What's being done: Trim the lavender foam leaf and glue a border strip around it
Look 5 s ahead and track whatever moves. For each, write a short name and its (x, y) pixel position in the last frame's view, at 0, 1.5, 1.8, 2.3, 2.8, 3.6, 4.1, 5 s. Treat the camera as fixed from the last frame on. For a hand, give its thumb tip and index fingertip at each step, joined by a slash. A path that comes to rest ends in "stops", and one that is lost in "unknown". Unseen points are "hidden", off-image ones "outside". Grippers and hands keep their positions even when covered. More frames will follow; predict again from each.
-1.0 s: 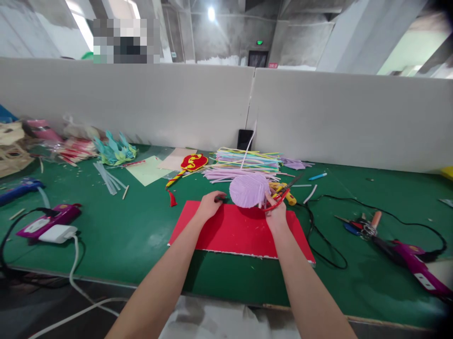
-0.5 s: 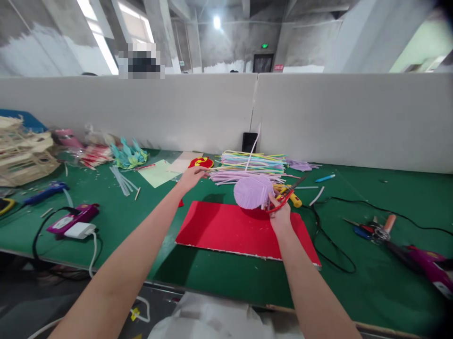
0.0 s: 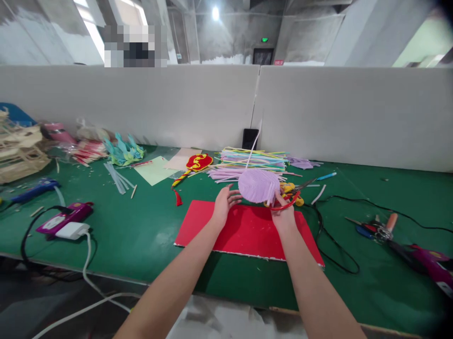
lavender leaf: (258, 186) (247, 193) stops
red and yellow scissors: (292, 200) (278, 190) stops
left hand: (229, 186)/(234, 185) (241, 196)/(240, 193) stops
right hand: (274, 191)/(278, 188) (262, 195)/(270, 194) stops

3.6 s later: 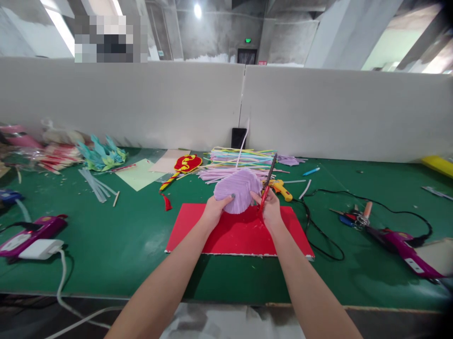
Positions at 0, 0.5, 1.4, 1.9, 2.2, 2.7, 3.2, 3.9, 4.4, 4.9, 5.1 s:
lavender leaf: (236, 192) (236, 192) (237, 192) (237, 192) (236, 192) (237, 193) (234, 203) (225, 193) (213, 183) (219, 187) (219, 187)
red and yellow scissors: (267, 187) (266, 188) (268, 187) (267, 188) (267, 187) (268, 188) (258, 190) (264, 189) (244, 197) stops
left hand: (234, 196)/(232, 190) (234, 195)/(231, 190) (235, 197)/(232, 190) (234, 196)/(231, 190) (234, 197)/(231, 191) (231, 193)/(230, 192) (230, 201)/(230, 198) (220, 188)/(220, 184) (206, 180)/(205, 176) (211, 183)/(210, 179) (211, 183)/(210, 180)
right hand: (251, 194)/(259, 193) (251, 194)/(259, 193) (252, 193)/(260, 194) (251, 194)/(260, 193) (251, 195)/(259, 194) (251, 194)/(257, 191) (247, 196)/(252, 191) (254, 189)/(253, 190) (244, 199)/(243, 214) (242, 202)/(246, 214) (243, 203)/(246, 214)

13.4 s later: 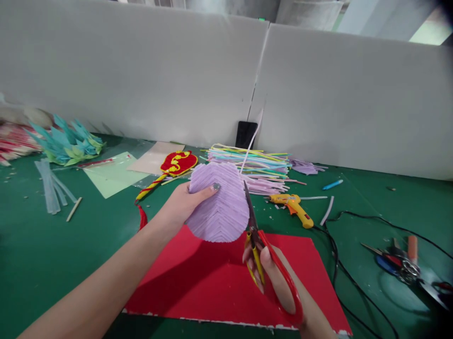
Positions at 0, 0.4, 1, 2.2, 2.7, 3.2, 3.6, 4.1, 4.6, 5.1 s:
lavender leaf: (218, 202) (211, 191) (216, 198) (212, 191) (212, 190) (216, 195) stops
red and yellow scissors: (255, 235) (255, 236) hidden (276, 229) (305, 230) (267, 237) (288, 226) (300, 222) (273, 230) (331, 229)
left hand: (220, 187)/(217, 188) (210, 177)/(209, 174) (215, 183)/(213, 180) (209, 177)/(206, 173) (209, 177)/(207, 173) (212, 181)/(211, 178) stops

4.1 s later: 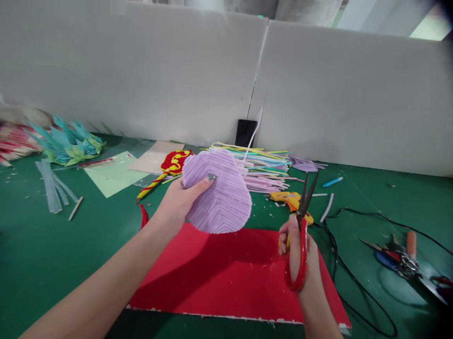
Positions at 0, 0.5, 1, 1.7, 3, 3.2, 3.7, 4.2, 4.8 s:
lavender leaf: (217, 192) (216, 191) (217, 191) (216, 191) (222, 202) stops
red and yellow scissors: (299, 218) (273, 227) (331, 224) (375, 245) (259, 233) stops
left hand: (213, 178)/(210, 175) (212, 178)/(209, 174) (213, 178)/(211, 175) (213, 179)/(211, 175) (224, 190)/(220, 187) stops
right hand: (289, 220)/(279, 230) (266, 229)/(259, 246) (332, 224)/(302, 237) (365, 238)/(328, 240) (258, 240)/(255, 257) (258, 240)/(253, 256) (257, 238)/(253, 258) (254, 238)/(254, 261) (252, 240)/(256, 264)

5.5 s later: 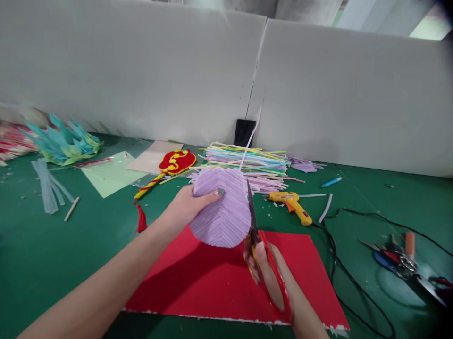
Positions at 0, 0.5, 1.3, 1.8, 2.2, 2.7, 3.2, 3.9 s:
lavender leaf: (220, 207) (221, 208) (220, 208) (219, 208) (220, 209) (222, 213) (226, 217) (227, 217)
left hand: (223, 192)/(220, 191) (224, 193)/(221, 193) (224, 193)/(221, 193) (224, 194)/(222, 194) (224, 194)/(222, 193) (227, 199)/(224, 200) (231, 202)/(227, 203) (231, 201)/(227, 201)

